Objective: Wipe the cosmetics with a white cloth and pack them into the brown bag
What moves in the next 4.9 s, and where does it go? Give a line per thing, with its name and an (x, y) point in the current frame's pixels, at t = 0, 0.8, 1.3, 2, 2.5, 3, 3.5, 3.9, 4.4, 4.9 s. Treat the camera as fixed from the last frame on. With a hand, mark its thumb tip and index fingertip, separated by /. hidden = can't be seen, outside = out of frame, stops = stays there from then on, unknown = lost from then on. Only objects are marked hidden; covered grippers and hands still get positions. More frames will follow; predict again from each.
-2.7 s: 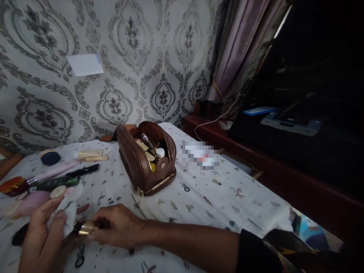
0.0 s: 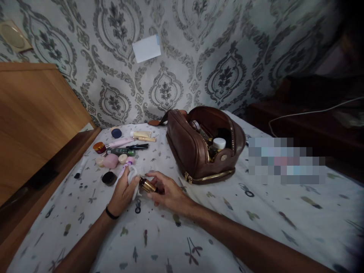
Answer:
small gold-capped bottle: (147, 185) (141, 184) (144, 182) (151, 179) (155, 178) (149, 179) (153, 177) (148, 181) (151, 181) (150, 175)
white cloth: (133, 180) (132, 181) (134, 182) (143, 193) (141, 189) (132, 181) (144, 183) (137, 180) stops
left hand: (138, 173)/(139, 169) (129, 166)/(136, 187) (131, 170)/(139, 174) (146, 177)/(151, 177) (146, 174)/(146, 182) (136, 169)/(132, 160) (146, 178)/(144, 165) (138, 172)/(138, 168) (140, 172)/(137, 166) (143, 174)/(139, 168)
right hand: (145, 197)/(143, 177) (145, 198)/(142, 185) (146, 192)/(145, 183) (149, 194)/(149, 186) (151, 184)/(150, 180) (154, 181)/(147, 177) (151, 181)/(154, 177) (150, 183)/(152, 180) (151, 189)/(148, 179) (155, 175)/(151, 173)

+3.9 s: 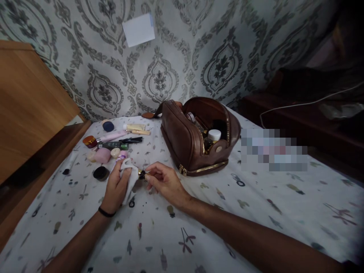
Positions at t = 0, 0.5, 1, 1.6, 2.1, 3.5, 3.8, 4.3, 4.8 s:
small gold-capped bottle: (142, 174) (145, 175) (144, 168) (144, 171) (150, 168) (146, 159) (172, 128) (218, 125) (213, 142)
white cloth: (130, 174) (132, 175) (130, 174) (133, 174) (137, 177) (140, 193) stops
left hand: (131, 166)/(132, 162) (133, 166)/(131, 159) (136, 168)/(133, 162) (140, 176)/(137, 167) (138, 179)/(141, 169) (141, 156)/(137, 151) (166, 118)/(160, 113) (223, 117)/(221, 118) (220, 139)/(217, 144)
right hand: (144, 176)/(146, 173) (145, 182)/(142, 172) (149, 169)/(145, 167) (147, 168)/(144, 169) (154, 161)/(155, 168) (164, 167)/(156, 165) (224, 139)/(214, 132) (227, 164)/(218, 158) (231, 170)/(219, 159)

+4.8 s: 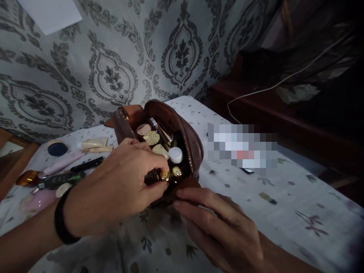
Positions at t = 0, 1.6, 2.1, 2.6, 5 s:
left hand: (169, 176)/(168, 182) (151, 193)/(160, 179) (144, 193)/(157, 166) (90, 185)/(94, 162) outside
right hand: (189, 216)/(173, 206) (195, 204)/(180, 189) (188, 237)/(170, 242) (177, 237)/(161, 247) (105, 268)/(107, 266)

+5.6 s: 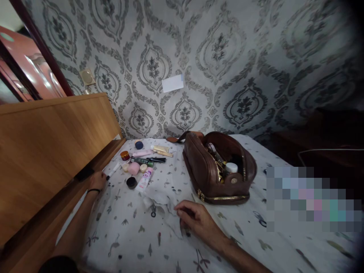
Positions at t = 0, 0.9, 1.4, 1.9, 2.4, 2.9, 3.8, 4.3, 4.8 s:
slim white tube with black cap: (114, 170) (113, 167) (167, 197) (177, 195) (177, 194) (177, 195) (178, 193) (179, 196) (185, 200)
left hand: (105, 175)/(107, 178) (103, 174)/(102, 175) (154, 190)/(153, 190) (167, 184)/(163, 188) (160, 177)/(160, 192) (162, 181)/(159, 190) (166, 187)/(165, 183) (165, 188)/(166, 187) (179, 198)/(182, 194)
right hand: (176, 210)/(175, 214) (175, 208)/(174, 209) (178, 201)/(175, 208) (184, 197)/(182, 207) (182, 198)/(181, 205) (181, 198)/(179, 202) (185, 193)/(185, 204) (186, 195)/(186, 207) (180, 200)/(176, 199)

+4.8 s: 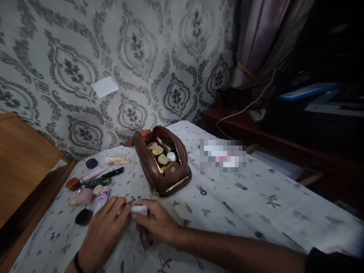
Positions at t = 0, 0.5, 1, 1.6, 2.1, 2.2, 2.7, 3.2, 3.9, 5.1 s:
slim white tube with black cap: (136, 209) (122, 128) (149, 130) (150, 137) (149, 143) (149, 143) (150, 138) stops
round pink container: (85, 196) (85, 196) (85, 196) (85, 196) (85, 196) (85, 196) (85, 196) (85, 196) (86, 196) (97, 204)
left hand: (127, 212)/(133, 205) (128, 132)/(117, 121) (148, 129)/(150, 125) (147, 135)/(150, 135) (147, 140)/(150, 139) (147, 140)/(150, 139) (149, 140)/(151, 137) (135, 123)/(135, 121) (84, 184)/(85, 186) (106, 211)/(99, 196)
right hand: (130, 214)/(131, 213) (138, 227)/(131, 217) (139, 227)/(130, 225) (140, 227)/(130, 226) (142, 227)/(130, 226) (142, 227)/(130, 227) (142, 226)/(130, 226) (143, 224)/(133, 228) (138, 222)/(135, 228) (134, 227)/(131, 222)

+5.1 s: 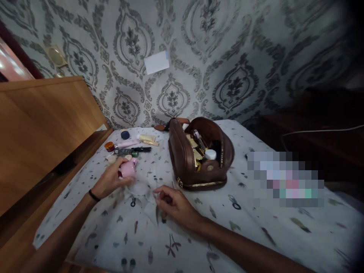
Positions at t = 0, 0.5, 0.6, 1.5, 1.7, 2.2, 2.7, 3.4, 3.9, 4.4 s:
round pink container: (128, 169) (157, 193) (156, 192) (142, 172) (144, 172) (142, 172) stops
round dark blue compact: (125, 135) (125, 135) (125, 135) (125, 135) (125, 135) (125, 135) (125, 135) (127, 134) (133, 131) (132, 128)
left hand: (134, 177)/(130, 164) (156, 205)/(162, 185) (156, 203)/(160, 184) (148, 177)/(144, 165) (149, 178)/(144, 165) (147, 177)/(143, 164) (129, 143)/(128, 143) (129, 138)/(125, 132) (133, 134)/(128, 129) (133, 127)/(129, 123)
right hand: (155, 201)/(152, 196) (154, 204)/(153, 183) (154, 202)/(153, 182) (154, 201)/(152, 195) (153, 201)/(152, 196) (153, 201)/(153, 200) (156, 202)/(154, 203) (160, 203)/(155, 204) stops

